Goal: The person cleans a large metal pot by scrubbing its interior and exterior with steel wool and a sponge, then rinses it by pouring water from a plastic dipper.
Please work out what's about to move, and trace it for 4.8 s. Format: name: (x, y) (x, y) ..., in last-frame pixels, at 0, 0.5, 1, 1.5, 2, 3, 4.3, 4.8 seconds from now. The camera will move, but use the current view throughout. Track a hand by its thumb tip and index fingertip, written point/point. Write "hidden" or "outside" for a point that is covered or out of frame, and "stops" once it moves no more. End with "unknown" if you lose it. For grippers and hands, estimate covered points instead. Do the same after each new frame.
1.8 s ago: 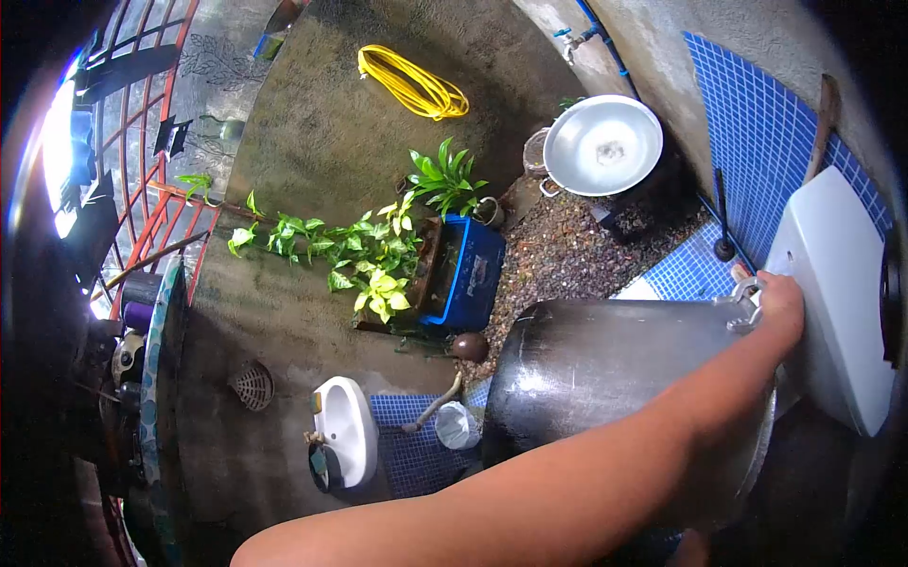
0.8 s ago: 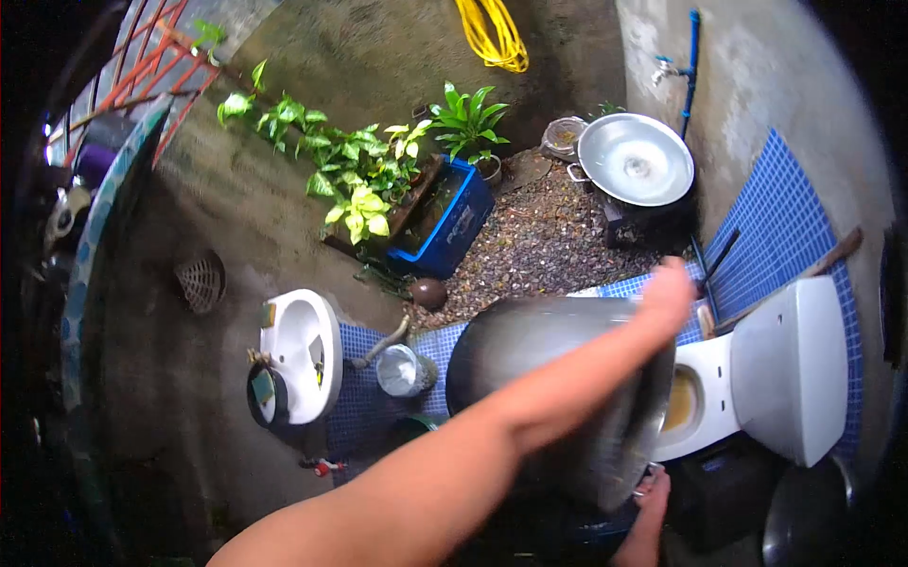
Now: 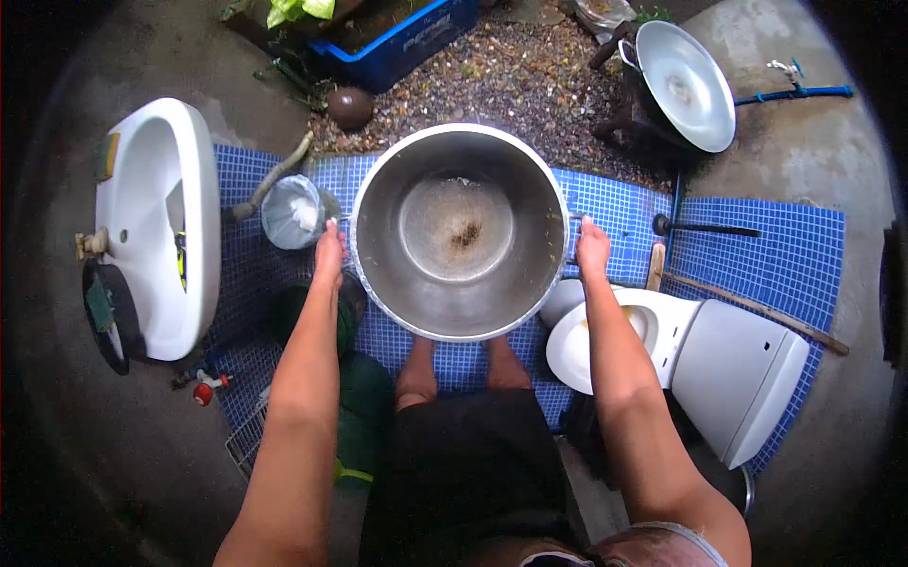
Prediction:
large metal pot: (460, 234) (464, 237) (448, 250) (448, 250) (448, 250) (448, 250) (464, 242) (463, 251)
green and yellow sponge: (98, 303) (98, 303) (98, 303) (77, 315) (119, 305) (93, 333) hidden hidden
steel wool scrubber: hidden hidden hidden hidden hidden (38, 351) (487, 313) (542, 215)
left hand: (330, 216)/(345, 228) (363, 239)/(355, 243) (141, 405)/(121, 394) (78, 320)/(67, 312) (103, 303)/(100, 285) unknown
right hand: (586, 215)/(577, 229) (582, 229)/(586, 223) (401, 257)/(400, 234) (281, 316)/(284, 295) (258, 348)/(265, 325) (301, 315)/(305, 296) (466, 310)/(475, 293) (529, 267)/(529, 244)

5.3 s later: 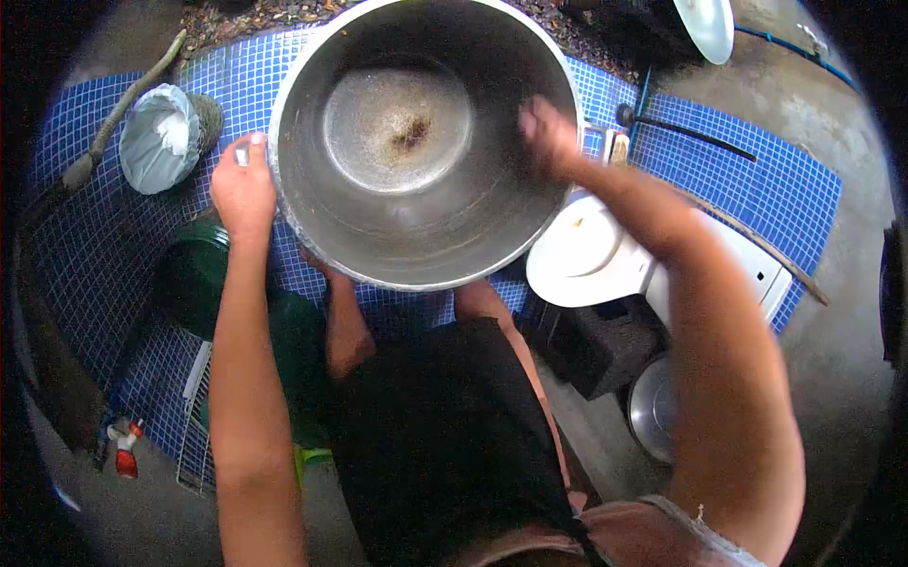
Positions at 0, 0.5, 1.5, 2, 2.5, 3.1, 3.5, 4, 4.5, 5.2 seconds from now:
large metal pot: (426, 142) (427, 144) (424, 135) (424, 132) (432, 129) (435, 130) (434, 131) (432, 130) (437, 132) (385, 138)
steel wool scrubber: (526, 122) (535, 108) (311, 190) (286, 195) (271, 89) outside (581, 111) (367, 232) (411, 162) (473, 81)
left hand: (258, 130)/(249, 135) (266, 132)/(254, 133) (210, 145)/(246, 141) (206, 153)/(230, 140) (221, 142)/(233, 136) (250, 127)/(242, 137) (256, 123)/(246, 134) (265, 130)/(254, 134) (273, 131)/(262, 128) (215, 160)/(214, 155)
right hand: (472, 165)/(479, 143) (535, 155)/(529, 111) (301, 183)/(301, 170) (302, 210)/(285, 199) (290, 114)/(266, 93) (364, 23)/(362, 5) (579, 113)/(583, 100) (370, 191)/(373, 180) (319, 143)/(316, 142) (460, 109)/(444, 86)

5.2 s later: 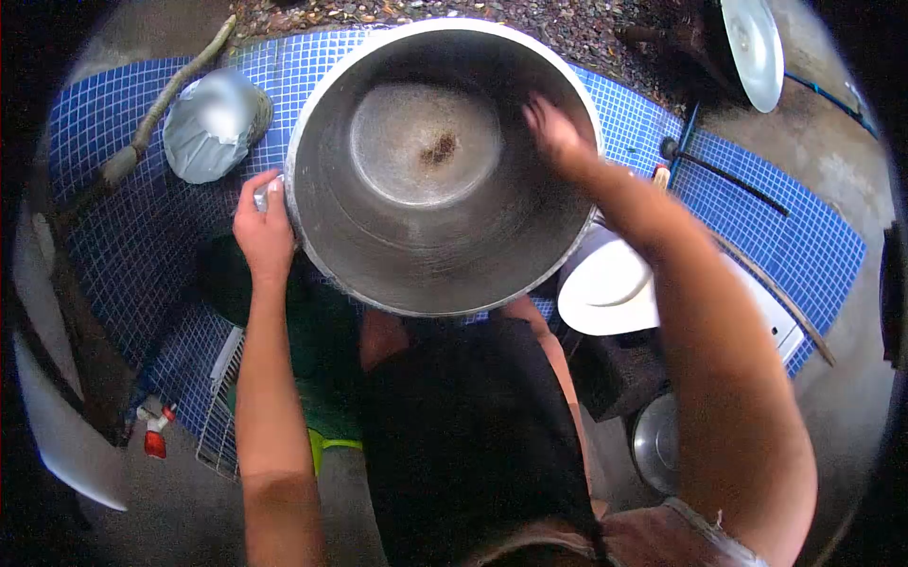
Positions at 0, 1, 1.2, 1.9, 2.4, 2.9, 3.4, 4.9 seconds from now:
large metal pot: (444, 167) (429, 150) (427, 146) (449, 132) (484, 124) (470, 130) (467, 133) (444, 118)
steel wool scrubber: (531, 113) (342, 154) (505, 144) (481, 191) (453, 245) (516, 214) (532, 215) hidden
left hand: (276, 177)/(273, 169) (291, 191)/(285, 184) (291, 190)/(283, 183) (345, 249)/(333, 245) (335, 76)/(277, 65) (320, 162)/(294, 164) (319, 161)/(286, 167) (309, 157)/(292, 151)
right hand: (515, 140)/(502, 114) (345, 147)/(347, 146) (483, 170)/(489, 148) (331, 101)/(331, 101) (461, 287)/(452, 237) (491, 200)/(506, 164) (495, 224)/(503, 197) (399, 162)/(402, 147)

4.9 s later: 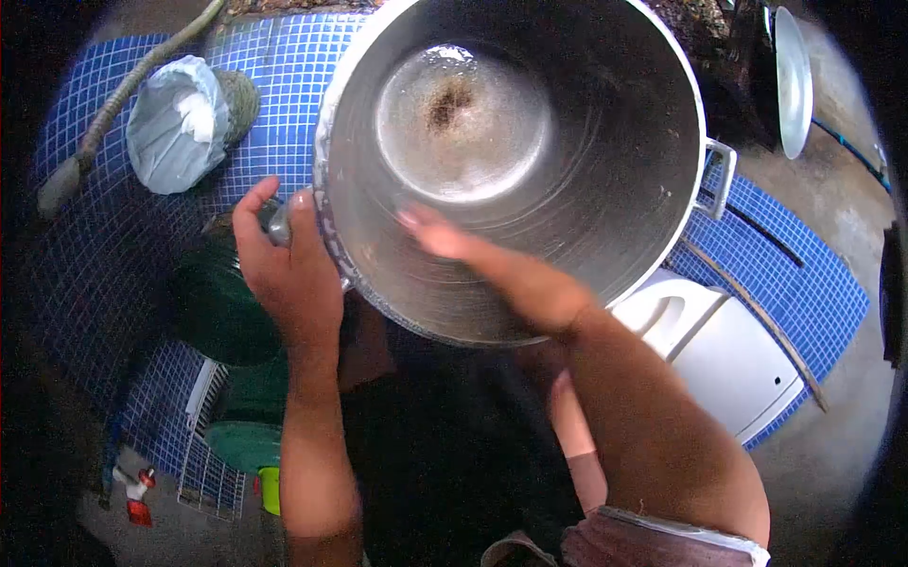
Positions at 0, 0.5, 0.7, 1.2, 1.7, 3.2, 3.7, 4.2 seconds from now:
large metal pot: (508, 153) (493, 155) (496, 155) (547, 151) (524, 157) (524, 124) (489, 112) (449, 102)
steel wool scrubber: hidden (369, 141) (543, 163) (484, 163) (318, 182) (332, 95) (448, 85) (373, 107)
left hand: (301, 191)/(277, 177) (304, 191)/(280, 180) (304, 189)/(278, 174) (256, 191)/(299, 178) (348, 311)/(343, 291) (268, 191)/(275, 193) (267, 197)/(276, 193) (267, 206)/(270, 212)
right hand: (412, 184)/(414, 164) (361, 148)/(361, 141) (515, 172)/(519, 153) (334, 141)/(345, 123) (276, 223)/(329, 163) (314, 103)/(323, 97) (452, 98)/(454, 92) (371, 97)/(375, 94)

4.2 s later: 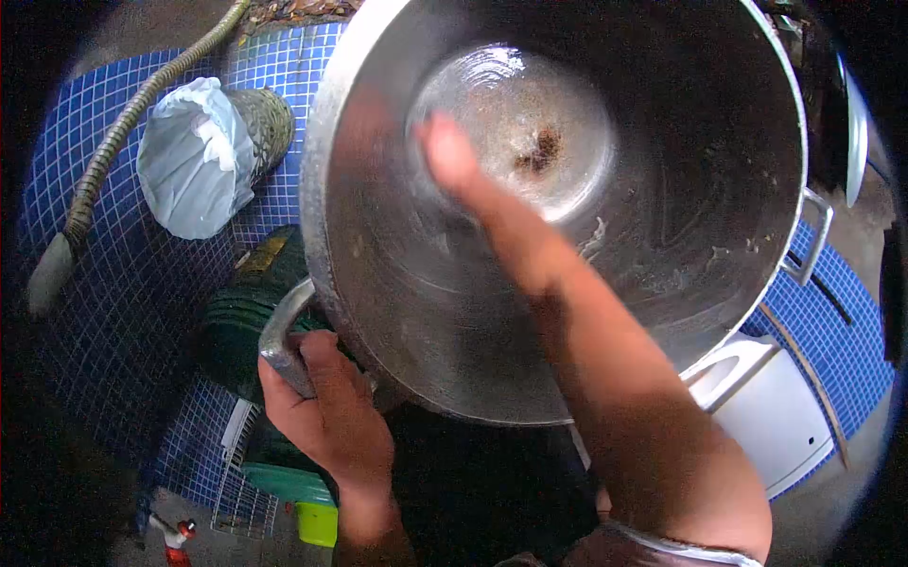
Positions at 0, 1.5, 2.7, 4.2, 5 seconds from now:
large metal pot: (550, 184) (568, 179) (560, 189) (555, 174) (570, 197)
steel wool scrubber: (428, 137) (518, 190) (551, 143) (556, 108) (416, 142)
left hand: (308, 328)/(313, 329) (301, 316)/(304, 314) stops
right hand: (425, 127)/(430, 122) (518, 196)/(519, 185) (555, 147)/(555, 137) (558, 82)/(564, 82) (409, 130)/(413, 135)

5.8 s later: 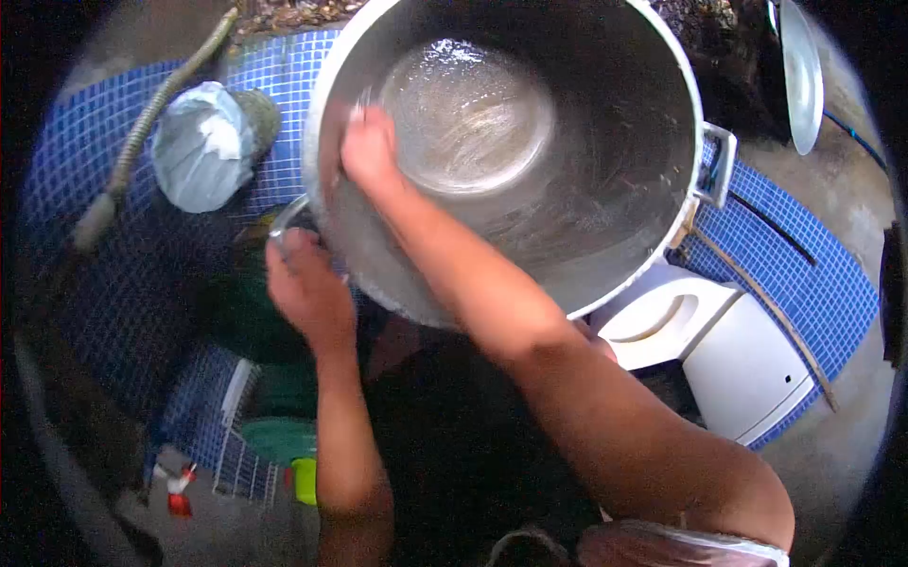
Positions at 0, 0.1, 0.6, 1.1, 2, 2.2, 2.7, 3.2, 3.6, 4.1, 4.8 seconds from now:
large metal pot: (504, 149) (515, 148) (525, 160) (540, 161) (541, 169) (543, 167) (538, 171) (528, 176) (531, 177) (541, 172) (538, 171)
steel wool scrubber: (362, 111) (389, 218) (309, 225) (693, 27) (653, 92) (512, 292) (610, 226) (355, 257) (335, 62) (693, 151) (634, 109)
left hand: (297, 227)/(308, 233) (281, 229)/(311, 237) (258, 216)/(291, 220) (263, 217)/(298, 219) (286, 205)/(300, 211) (289, 204)/(300, 215) (272, 211)/(299, 217) (243, 225)/(281, 202) (245, 229)/(274, 204) (250, 230)/(270, 208) (303, 202)/(292, 196)
right hand: (346, 146)/(349, 151) (371, 233)/(375, 216) (323, 266)/(300, 233) (689, 47)/(689, 28) (658, 149)/(651, 106) (502, 289)/(508, 262) (582, 250)/(591, 192) (356, 266)/(347, 236) (341, 81)/(322, 57) (683, 175)/(694, 156) (651, 150)/(636, 117)

